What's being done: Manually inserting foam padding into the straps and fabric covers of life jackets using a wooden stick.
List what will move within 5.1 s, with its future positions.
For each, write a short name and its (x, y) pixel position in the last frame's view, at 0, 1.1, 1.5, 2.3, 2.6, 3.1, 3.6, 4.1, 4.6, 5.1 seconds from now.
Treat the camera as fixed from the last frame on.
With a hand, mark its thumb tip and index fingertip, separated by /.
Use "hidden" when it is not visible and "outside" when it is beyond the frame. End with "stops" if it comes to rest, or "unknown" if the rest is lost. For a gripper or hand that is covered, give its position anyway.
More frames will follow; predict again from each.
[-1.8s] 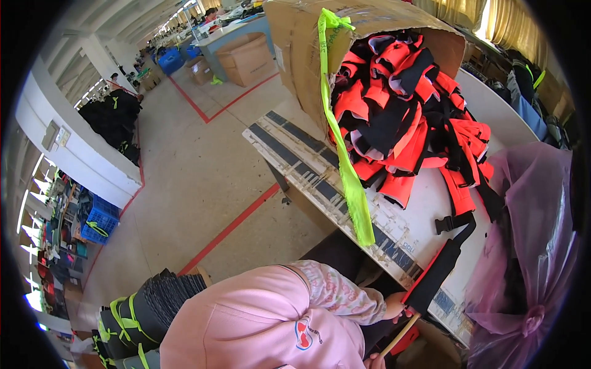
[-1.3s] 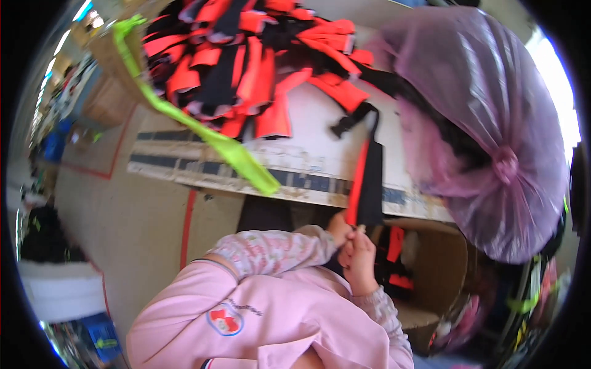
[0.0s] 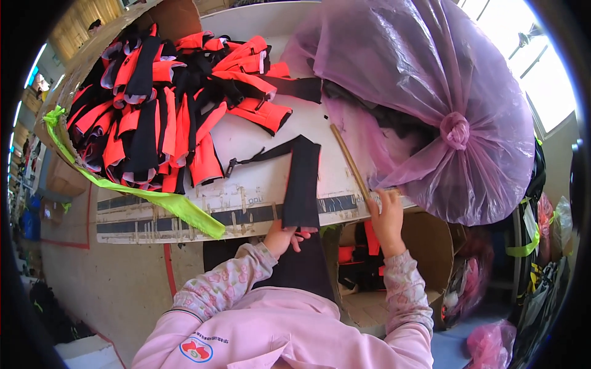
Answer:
orange and black fabric cover with buckle strap: (302, 184) (302, 186) (304, 182) (290, 171) (300, 170) (307, 178) (303, 191) (301, 183) (301, 198) (293, 190)
gray foam pad: hidden (344, 158) (344, 155) (365, 191) (313, 242) (321, 226) hidden hidden hidden hidden
left hand: (298, 219)/(307, 225) (299, 221)/(308, 223) (302, 214)/(314, 218) (296, 205)/(308, 206) (300, 207)/(310, 210) (304, 213)/(314, 212) (306, 237)/(314, 232) (304, 227)/(312, 225) (310, 243)/(317, 243) (310, 226)/(314, 221)
right hand: (377, 198)/(382, 193) (353, 147)/(368, 130) (355, 144)/(362, 119) (385, 192)/(390, 178) (322, 253)/(333, 243) (310, 246)/(300, 226) (308, 240)/(313, 244) (309, 237)/(314, 241) (345, 272)/(348, 274) (296, 232)/(301, 233)

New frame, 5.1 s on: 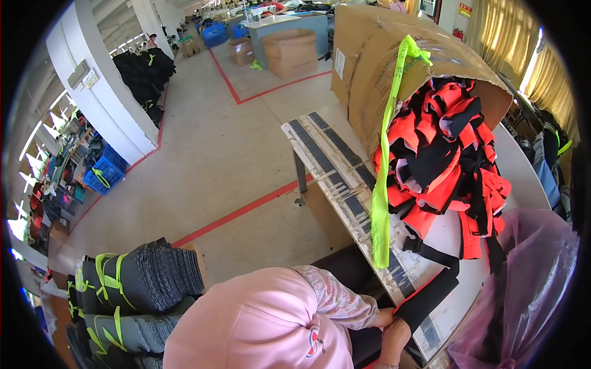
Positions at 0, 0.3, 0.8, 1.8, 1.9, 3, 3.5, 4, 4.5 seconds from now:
orange and black fabric cover with buckle strap: (427, 299) (427, 304) (425, 295) (429, 295) (429, 294) hidden (451, 288) (437, 316) outside
left hand: (399, 323)/(404, 325) (395, 330)/(393, 334) (402, 319)/(401, 323) (407, 316)/(402, 325) (407, 316)/(401, 325) (444, 303)/(436, 319) (451, 287)/(450, 305) (446, 296)/(448, 300) (413, 347)/(405, 353)
right hand: (397, 319)/(396, 323) (387, 327)/(386, 331) (418, 335)/(426, 324) (410, 316)/(420, 307) (409, 311)/(423, 302) (410, 327)/(423, 322) (443, 339)/(448, 335) (417, 358)/(424, 354) unknown

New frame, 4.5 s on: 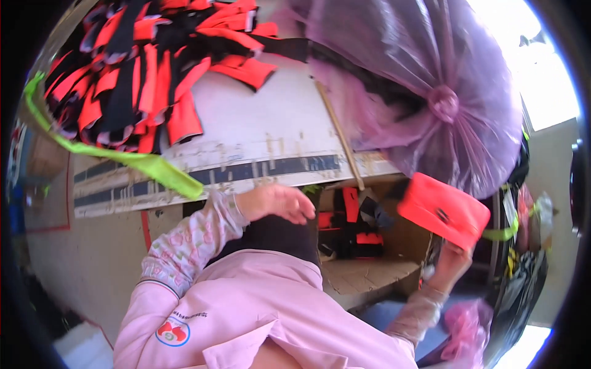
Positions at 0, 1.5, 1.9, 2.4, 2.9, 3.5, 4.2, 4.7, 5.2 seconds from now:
orange and black fabric cover with buckle strap: (443, 210) (233, 108) (253, 116) (251, 136) (257, 145) (258, 135) (390, 202) hidden hidden
wooden stick: (340, 135) (325, 167) (310, 197) (304, 207) (306, 208) (392, 209) (474, 206) (342, 126) (337, 129)
left hand: (300, 206)/(314, 210) (201, 76)/(213, 68) (223, 83)/(233, 76) (238, 102)/(237, 91) (255, 118)/(246, 99) (257, 115)/(247, 93) (358, 219)/(368, 198) (267, 95)/(252, 76) (262, 103)/(261, 86)
right hand: (463, 240)/(468, 229) (358, 217)/(358, 216) (340, 231)/(338, 226) (323, 229)/(321, 221) (311, 215)/(310, 206) (287, 210)/(283, 208) (453, 241)/(443, 239) (367, 167)/(369, 158) (334, 156)/(339, 142)

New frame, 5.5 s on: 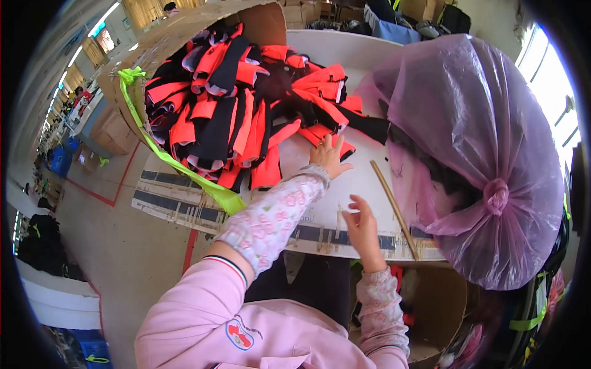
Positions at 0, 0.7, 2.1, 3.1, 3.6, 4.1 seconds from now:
orange and black fabric cover with buckle strap: (327, 140) (324, 223) (339, 225) (338, 229) (341, 232) (343, 231)
left hand: (343, 161)/(340, 140) (321, 265)/(313, 241) (329, 255)/(340, 261) (330, 254)/(341, 258) (337, 253)/(348, 253) (336, 256)/(343, 260)
right hand: (346, 217)/(355, 200) (344, 202)/(335, 198) (352, 264)/(342, 241) (349, 261)/(343, 244) (322, 230)/(344, 203) (322, 233)/(344, 207)

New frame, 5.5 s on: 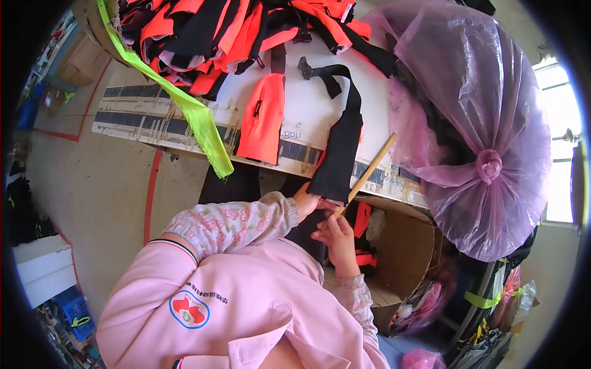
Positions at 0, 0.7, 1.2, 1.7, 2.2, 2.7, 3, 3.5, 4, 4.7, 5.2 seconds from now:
wooden stick: (367, 174) (335, 239) (327, 207) (337, 229) (338, 209) (399, 166) (394, 149) stops
orange and black fabric cover with buckle strap: (337, 158) (340, 161) (333, 154) (339, 154) (339, 154) (344, 131) (339, 126) (333, 129) (337, 126) (338, 121) (348, 117)
gray foam pad: hidden hidden hidden hidden hidden hidden hidden hidden (381, 139) (372, 161) (370, 175)
left hand: (328, 182)/(338, 191) (326, 189)/(335, 192) (328, 193)/(334, 197) (331, 193)/(338, 193) (332, 195)/(337, 193) (328, 156)/(333, 164) (326, 156)/(327, 161) (318, 161)/(323, 170) (326, 157)/(330, 168) (328, 148)/(335, 154) (342, 144)/(350, 148)
right hand: (335, 218)/(331, 217) (342, 282)/(337, 293) (330, 215)/(320, 226) (336, 255)/(325, 259) (335, 220)/(326, 225) (388, 211)/(388, 209) (429, 146)/(427, 145) (419, 92)/(417, 94) (391, 176)/(391, 173) (396, 153)/(403, 136) (391, 211)/(389, 189)

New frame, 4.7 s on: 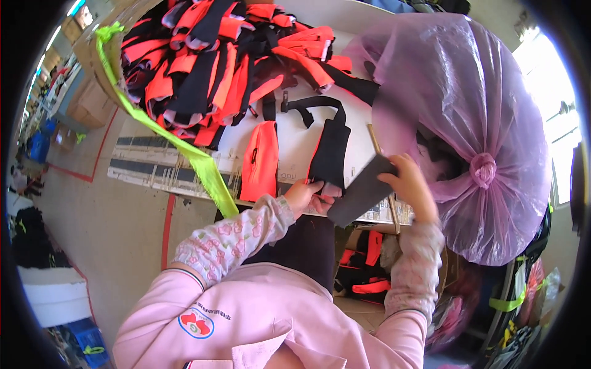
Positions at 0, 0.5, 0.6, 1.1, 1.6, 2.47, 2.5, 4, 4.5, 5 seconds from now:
orange and black fabric cover with buckle strap: (329, 158) (336, 153) (339, 155) (336, 177) (330, 182) (322, 183) (322, 182) (310, 185) (365, 236) (381, 290)
gray foam pad: (363, 191) (352, 205) (347, 201) hidden hidden hidden hidden hidden hidden hidden
orange and black fabric cover with buckle strap: (260, 162) (260, 162) (260, 162) (260, 162) (260, 162) (260, 162) (260, 162) (260, 162) (260, 162) (274, 160)
left hand: (322, 184)/(330, 189) (334, 179)/(343, 182) (338, 183)/(346, 185) (335, 217)/(341, 217) (327, 226)/(333, 229) (317, 216)/(325, 226) (316, 215)/(324, 225) (311, 221)/(312, 226) (306, 245)/(311, 229) (268, 192)/(268, 157)
right hand: (385, 179)/(389, 162) (376, 234)/(369, 215) (360, 228)/(354, 208) (334, 230)/(338, 232) (317, 199)/(318, 192) (317, 230)/(317, 230) (321, 232)/(319, 227) (292, 154)/(308, 132) (382, 253)/(381, 235) (399, 269)/(407, 253)

